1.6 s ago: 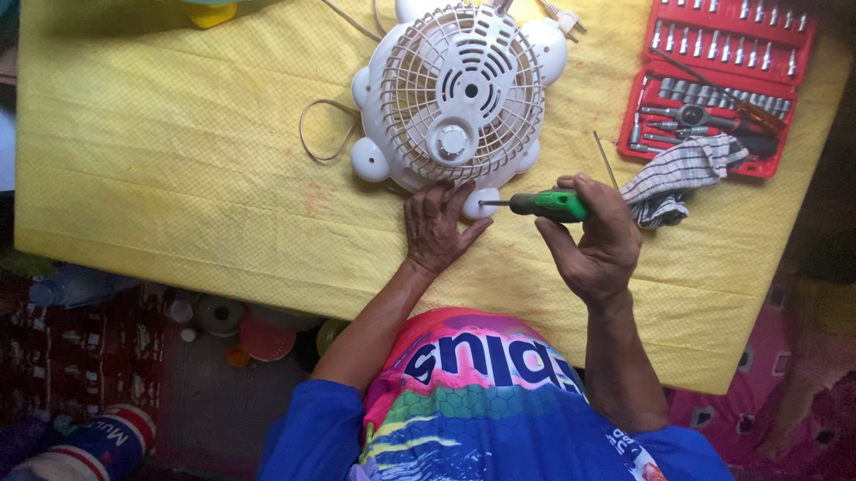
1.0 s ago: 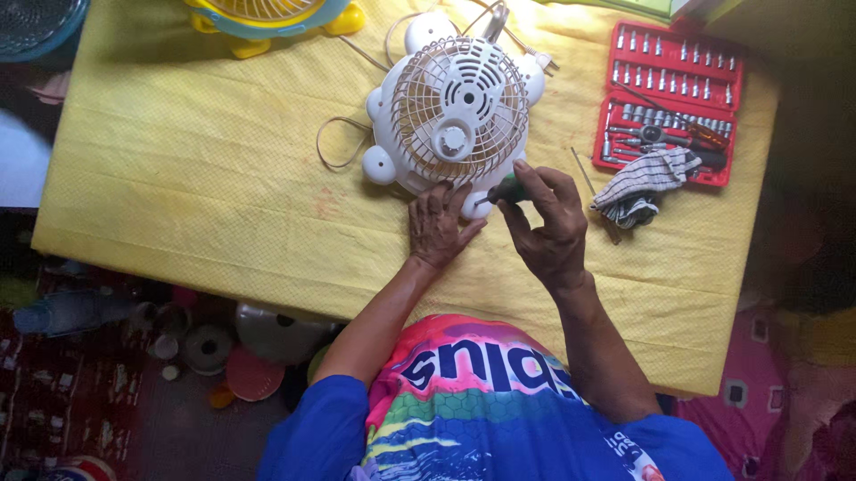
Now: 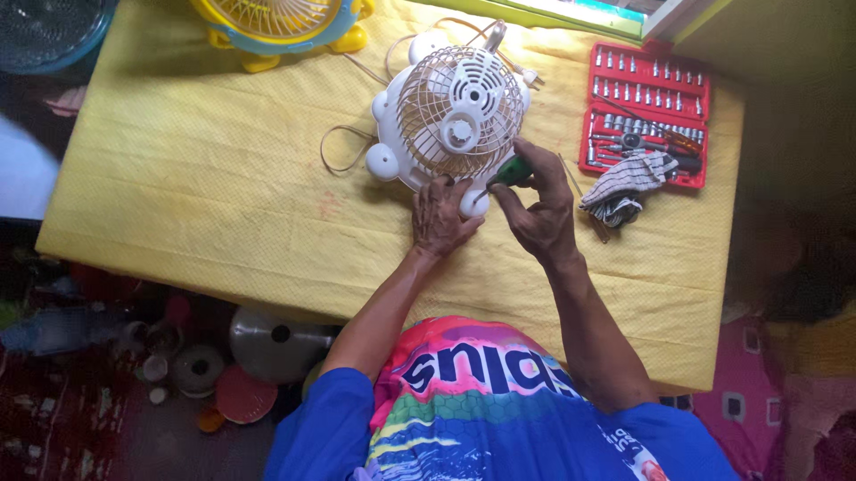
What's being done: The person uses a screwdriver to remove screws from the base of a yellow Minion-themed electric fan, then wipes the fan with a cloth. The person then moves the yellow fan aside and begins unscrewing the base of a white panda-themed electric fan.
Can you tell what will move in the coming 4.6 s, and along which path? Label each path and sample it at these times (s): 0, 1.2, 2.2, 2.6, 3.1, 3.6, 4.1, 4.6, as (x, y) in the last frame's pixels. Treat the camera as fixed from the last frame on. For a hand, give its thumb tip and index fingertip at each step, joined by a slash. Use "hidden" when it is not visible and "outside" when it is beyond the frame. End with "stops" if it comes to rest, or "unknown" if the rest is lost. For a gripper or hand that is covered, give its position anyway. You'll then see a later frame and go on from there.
green and black screwdriver: (507, 174) (516, 172) (518, 175) (514, 166) (515, 161) (549, 150) (553, 143) (570, 122)
left hand: (480, 221)/(468, 180) (484, 218)/(470, 179) (400, 178)/(370, 152) (402, 179)/(371, 155) (403, 184)/(376, 163) (422, 192)/(401, 167) (494, 214)/(496, 181) (521, 215)/(514, 167)
right hand: (495, 189)/(516, 142) (500, 182)/(526, 136) (508, 188)/(532, 140) (506, 185)/(523, 137) (507, 179)/(528, 128) (540, 162)/(580, 113) (541, 153)/(575, 103) (569, 129)/(592, 85)

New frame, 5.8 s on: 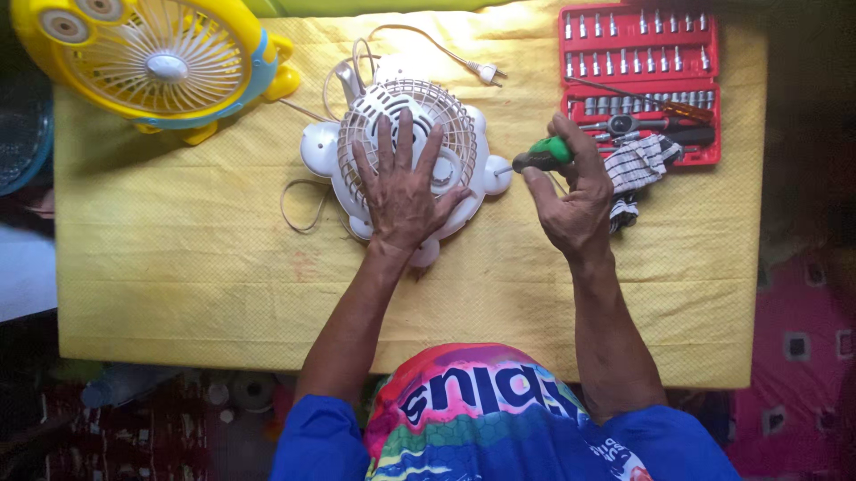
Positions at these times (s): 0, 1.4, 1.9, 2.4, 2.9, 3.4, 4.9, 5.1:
white panda-themed electric fan: (405, 155) (390, 171) (394, 171) (394, 167) (394, 165) (395, 168) (396, 161) (397, 160)
green and black screwdriver: (538, 156) (511, 222) (511, 213) (517, 205) (518, 200) (519, 218) (505, 214) (504, 212)
left hand: (465, 194)/(440, 126) (440, 228)/(417, 185) (443, 229)/(417, 193) (456, 219)/(425, 181) (455, 214)/(425, 172) (455, 212)/(428, 170) (458, 203)/(433, 162) (457, 203)/(435, 162)
right hand: (526, 172)/(558, 118) (515, 233)/(546, 186) (517, 227)/(543, 182) (521, 219)/(550, 176) (517, 208)/(547, 161) (514, 224)/(551, 185) (484, 213)/(529, 173) (486, 213)/(521, 172)

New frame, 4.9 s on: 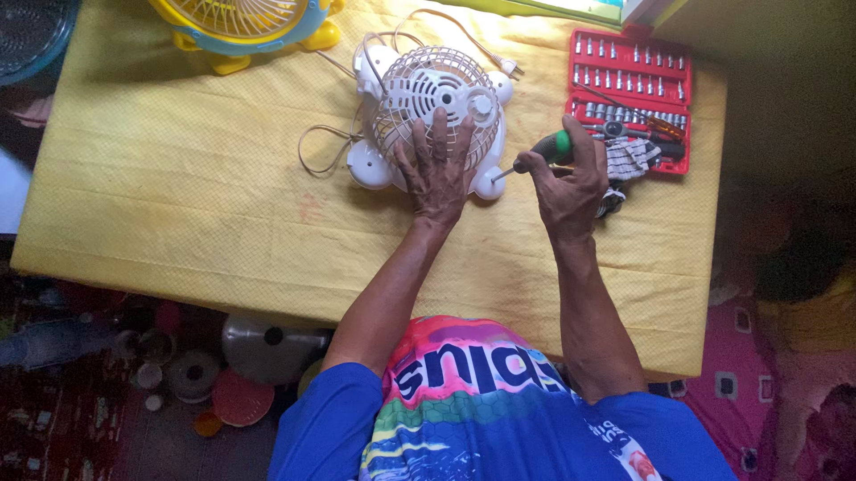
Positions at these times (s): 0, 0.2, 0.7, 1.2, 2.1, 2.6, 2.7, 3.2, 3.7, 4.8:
right hand: (519, 154)/(567, 114) (521, 154)/(560, 112) (519, 146)/(567, 121) (529, 156)/(566, 102) (539, 157)/(558, 112) (536, 159)/(554, 118) (527, 161)/(547, 122) (527, 162)/(550, 118) (526, 162)/(547, 121) (538, 160)/(556, 120)

